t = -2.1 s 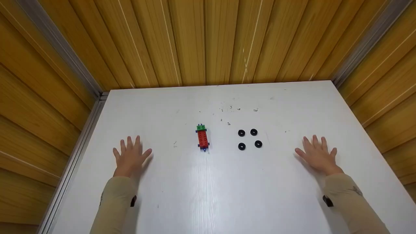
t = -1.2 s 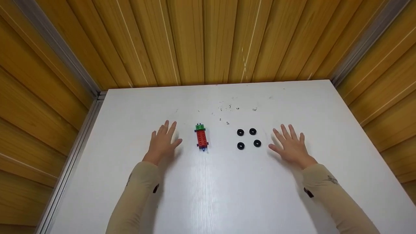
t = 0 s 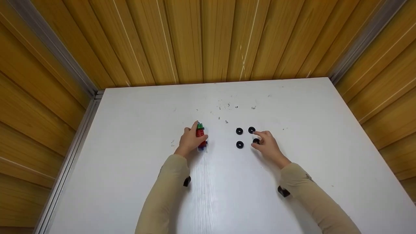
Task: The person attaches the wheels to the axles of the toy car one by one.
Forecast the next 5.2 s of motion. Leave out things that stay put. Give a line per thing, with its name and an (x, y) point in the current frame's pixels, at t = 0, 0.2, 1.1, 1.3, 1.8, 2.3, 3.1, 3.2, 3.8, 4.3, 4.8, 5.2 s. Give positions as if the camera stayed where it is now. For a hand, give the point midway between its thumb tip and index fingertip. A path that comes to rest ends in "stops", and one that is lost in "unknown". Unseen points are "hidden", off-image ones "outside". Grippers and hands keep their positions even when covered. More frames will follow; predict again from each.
red, green and blue toy car: (201, 136) (201, 136) (201, 136) (201, 136) (201, 135) (201, 135) (203, 136) (203, 136) (205, 138) (208, 139) stops
black toy wheel: (256, 142) (257, 141) (257, 142) (257, 142) (258, 141) (259, 141) (258, 138) (258, 138) (251, 139) (246, 141) (240, 144) (236, 145)
right hand: (257, 140) (256, 141) (260, 144) (260, 144) (260, 144) (262, 143) (261, 141) (260, 141) (254, 142) (248, 143) (242, 147) (238, 148)

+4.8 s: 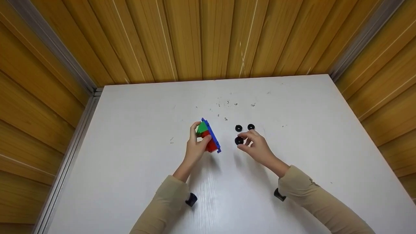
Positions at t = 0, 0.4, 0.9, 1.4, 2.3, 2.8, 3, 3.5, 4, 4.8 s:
black toy wheel: (239, 140) (235, 142) (229, 143) (226, 146) (224, 147) stops
left hand: (209, 130) (210, 131) (212, 131) (215, 131) (216, 133) stops
right hand: (241, 144) (237, 145) (231, 146) (227, 148) (225, 151) stops

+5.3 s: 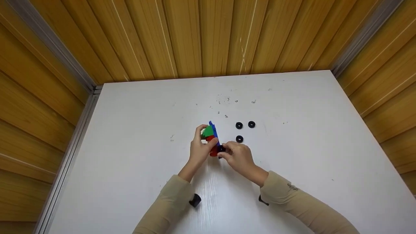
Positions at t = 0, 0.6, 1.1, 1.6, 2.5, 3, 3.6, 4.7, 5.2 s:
right hand: (223, 153) (221, 155) (223, 160) (224, 160) (230, 155) (235, 148) (239, 141) stops

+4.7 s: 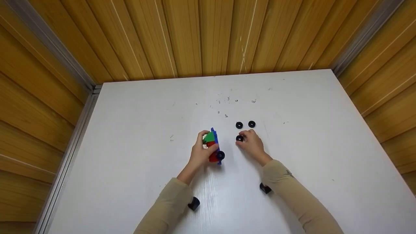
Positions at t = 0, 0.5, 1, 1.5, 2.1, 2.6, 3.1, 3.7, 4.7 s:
black toy wheel: (240, 138) (240, 138) (240, 138) (240, 138) (244, 131) (242, 127) (233, 130) (225, 135) (224, 138)
right hand: (241, 141) (242, 140) (241, 141) (242, 140) (245, 133) (243, 129) (234, 132) (227, 137) (226, 141)

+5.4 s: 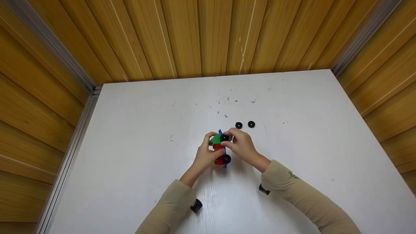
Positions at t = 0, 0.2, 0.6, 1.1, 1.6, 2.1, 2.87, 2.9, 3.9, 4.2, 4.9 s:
red, green and blue toy car: (220, 149) (220, 149) (218, 150) (214, 151) (214, 153) stops
black toy wheel: (226, 159) (226, 159) (224, 160) (219, 161) (219, 164) stops
black toy wheel: (224, 138) (224, 138) (223, 139) (220, 140) (221, 142) (221, 144) stops

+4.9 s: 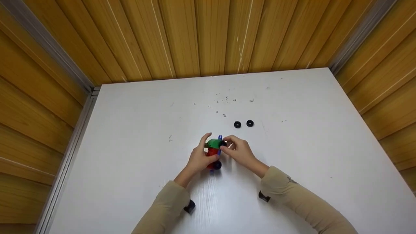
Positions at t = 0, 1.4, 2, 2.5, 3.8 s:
red, green and blue toy car: (214, 153) (219, 150) (221, 148) (221, 144) (215, 149)
black toy wheel: (217, 165) hidden (212, 154) hidden hidden
black toy wheel: (223, 144) (226, 154) hidden hidden hidden
right hand: (225, 146) (226, 148) (230, 147) (231, 146) (225, 157)

